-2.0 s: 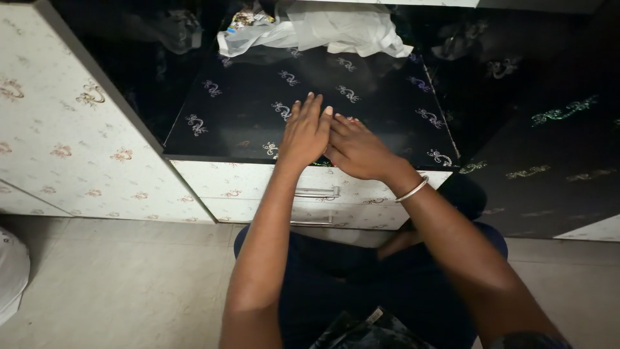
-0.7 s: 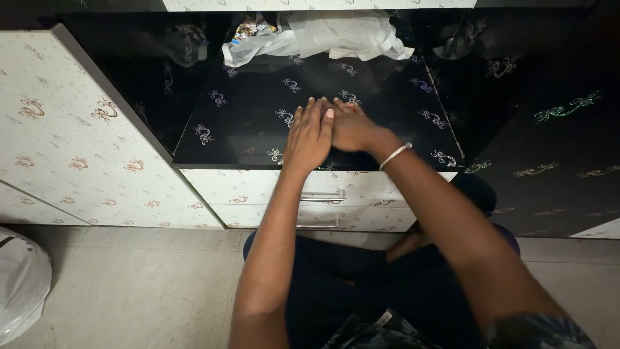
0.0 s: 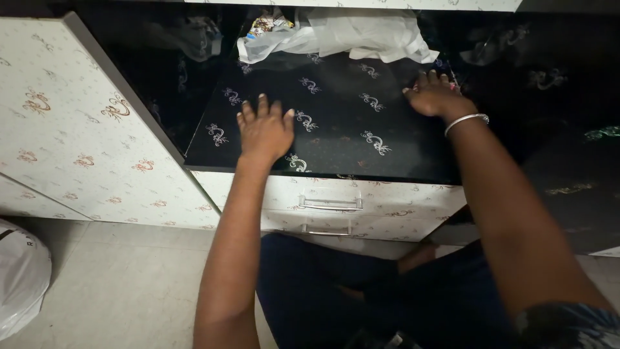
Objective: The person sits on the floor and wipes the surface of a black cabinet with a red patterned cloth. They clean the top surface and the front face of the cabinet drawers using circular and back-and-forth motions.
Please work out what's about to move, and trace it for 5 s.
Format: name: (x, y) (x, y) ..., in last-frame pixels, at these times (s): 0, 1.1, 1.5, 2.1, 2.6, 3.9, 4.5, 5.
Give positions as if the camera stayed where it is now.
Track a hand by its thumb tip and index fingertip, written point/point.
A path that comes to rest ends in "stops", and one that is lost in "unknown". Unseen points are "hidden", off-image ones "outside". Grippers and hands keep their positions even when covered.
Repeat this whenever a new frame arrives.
red patterned cloth: (436, 83) (433, 76) (345, 74) (306, 102) (386, 110) (395, 154) (403, 156) (323, 153)
left hand: (295, 113)/(281, 102) (291, 122)/(279, 110) (288, 121)/(276, 109) (285, 123)/(274, 108) (283, 121)/(270, 105) (283, 120)/(273, 109) stops
right hand: (404, 92)/(416, 78) (396, 75)/(415, 63) (311, 84)/(325, 68) (291, 122)/(293, 98) (365, 123)/(370, 99) (366, 182)/(381, 139) (363, 188)/(389, 137) (303, 185)/(311, 139)

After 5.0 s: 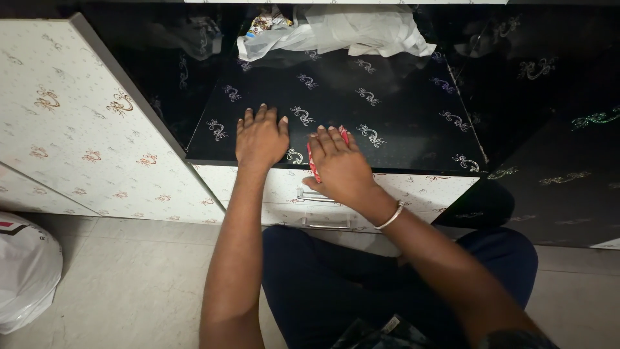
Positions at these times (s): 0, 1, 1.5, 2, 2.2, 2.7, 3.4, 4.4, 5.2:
red patterned cloth: (327, 151) (436, 124) (447, 138) (344, 104) (264, 106) (230, 92) (234, 59) (353, 74) (233, 103)
left hand: (283, 119)/(272, 108) (286, 118)/(273, 106) (441, 151)/(438, 126) (370, 119)/(359, 103) (292, 110)/(278, 90) (249, 99)/(225, 82) (255, 66)/(232, 49) (369, 86)/(357, 62) (257, 113)/(239, 92)
right hand: (307, 183)/(315, 137) (425, 127)/(439, 102) (495, 141)/(485, 106) (494, 136)/(481, 106) (494, 133)/(480, 108) (488, 133)/(468, 122) (479, 142)/(454, 128) (478, 140)/(451, 132) (477, 130)/(455, 129)

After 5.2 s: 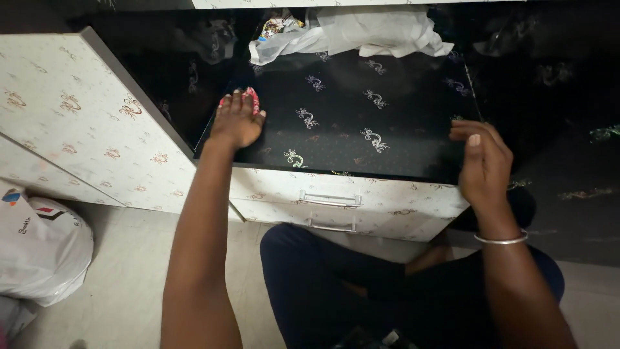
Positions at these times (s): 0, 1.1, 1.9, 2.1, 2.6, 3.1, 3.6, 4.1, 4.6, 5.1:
red patterned cloth: (241, 102) (318, 135) (251, 141) (303, 145) (378, 154) (312, 146) (209, 136) (212, 147) (294, 166) (338, 176)
left hand: (263, 111)/(248, 92) (329, 149)/(322, 123) (267, 152)/(255, 130) (321, 161)/(309, 135) (395, 170)/(387, 155) (326, 157)/(318, 143) (223, 150)/(218, 134) (239, 159)/(212, 147) (313, 181)/(302, 165) (358, 198)/(349, 176)
right hand: (473, 133)/(454, 132) (466, 132)/(449, 137) (463, 132)/(443, 140) (463, 132)/(444, 141) (462, 133)/(445, 141) (457, 132)/(445, 139) (452, 138)/(440, 139) (455, 138)/(443, 139) stops

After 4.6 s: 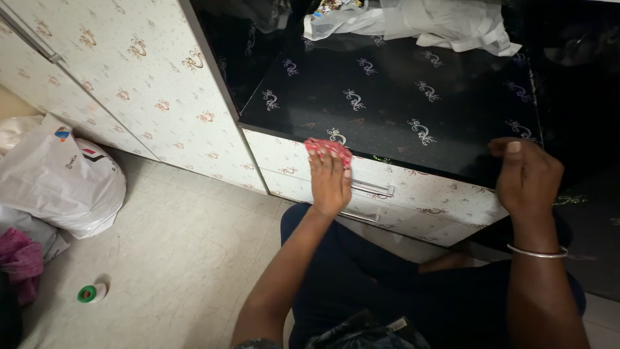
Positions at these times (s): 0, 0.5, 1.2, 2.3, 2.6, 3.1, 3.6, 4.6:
red patterned cloth: (329, 153) (374, 170) (477, 208) (472, 213) (505, 202) (461, 221) (525, 213) (433, 221)
left hand: (347, 171)/(337, 154) (390, 195)/(385, 172) (469, 240)/(492, 217) (465, 250)/(470, 245) (445, 188)/(442, 187) (429, 160)/(424, 146) stops
right hand: (514, 141)/(495, 147) (515, 142)/(497, 149) (524, 148)/(503, 150) (466, 234)/(477, 223) (486, 214)/(517, 206) (454, 228)/(461, 223) (526, 219)/(538, 214) (437, 227)/(442, 230)

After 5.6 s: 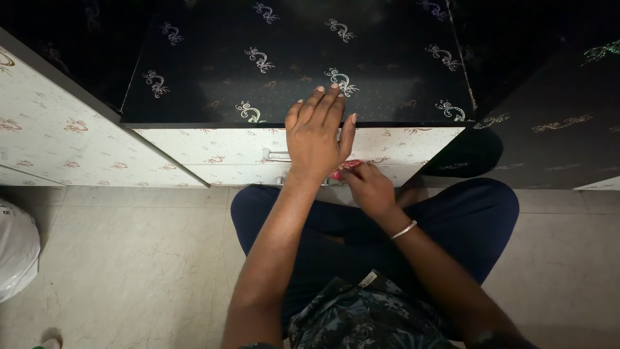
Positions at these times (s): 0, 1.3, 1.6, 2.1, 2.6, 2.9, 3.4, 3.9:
red patterned cloth: (346, 170) (381, 180) (367, 181) (374, 155) (350, 187) (363, 189) (404, 177) (465, 142)
right hand: (350, 178)/(342, 169) (391, 183)/(393, 177) (369, 182)/(372, 175) (379, 154)/(379, 153) (352, 188)/(355, 182) (362, 188)/(362, 188) (406, 176)/(413, 171) (461, 145)/(474, 143)

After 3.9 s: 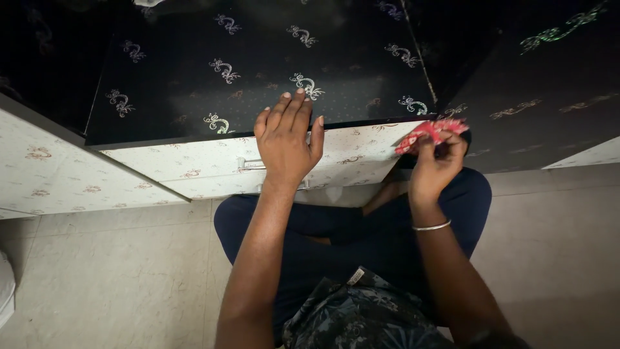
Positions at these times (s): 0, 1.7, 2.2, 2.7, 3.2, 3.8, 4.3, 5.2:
red patterned cloth: (430, 134) hidden hidden hidden hidden hidden hidden outside
left hand: (318, 116)/(308, 101) (320, 99)/(311, 86) (325, 92)/(317, 79) (324, 84)/(316, 71) (328, 78)/(320, 60) (327, 78)/(319, 60) (327, 81)/(319, 66) (327, 92)/(317, 73)

